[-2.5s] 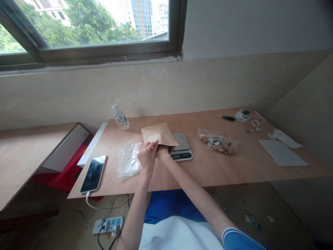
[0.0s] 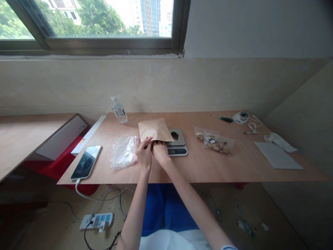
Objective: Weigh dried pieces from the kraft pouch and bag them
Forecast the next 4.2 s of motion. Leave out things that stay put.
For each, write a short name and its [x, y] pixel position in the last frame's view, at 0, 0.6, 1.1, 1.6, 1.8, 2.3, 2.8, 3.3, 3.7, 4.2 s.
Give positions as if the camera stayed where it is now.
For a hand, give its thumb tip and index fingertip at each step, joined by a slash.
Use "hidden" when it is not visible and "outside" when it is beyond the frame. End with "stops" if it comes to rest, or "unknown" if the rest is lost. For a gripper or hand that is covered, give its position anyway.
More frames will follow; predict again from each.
kraft paper pouch: [155, 131] [152, 132] [152, 132] [152, 133] [152, 133] [152, 133] [152, 133] [152, 133] [151, 133] [149, 133]
bunch of brown dried pieces: hidden hidden hidden hidden hidden hidden hidden hidden [147, 150] [172, 135]
left hand: [151, 141]/[152, 138] [147, 144]/[145, 143] [146, 144]/[144, 143] [145, 144]/[143, 143] [145, 144]/[143, 143] [145, 144]/[143, 144] [145, 144]/[143, 143] [143, 144]/[141, 145] [141, 145]/[140, 146] [140, 146]/[139, 144]
right hand: [152, 144]/[151, 139] [153, 148]/[149, 143] [174, 151]/[167, 145] [173, 143]/[168, 137] [176, 143]/[172, 137] [181, 144]/[178, 139] [172, 150]/[167, 146] [149, 147]/[147, 145] [150, 151]/[147, 149] [170, 136]/[169, 133]

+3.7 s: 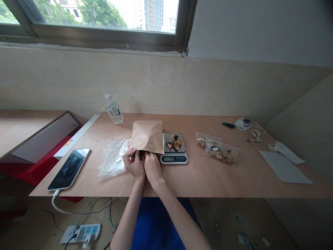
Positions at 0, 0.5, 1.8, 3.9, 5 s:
bunch of brown dried pieces: [143, 156] [172, 140] [170, 138] stops
right hand: [146, 158]/[143, 155] [170, 141]/[169, 138] [193, 156]/[189, 154] [141, 156]/[143, 148] unknown

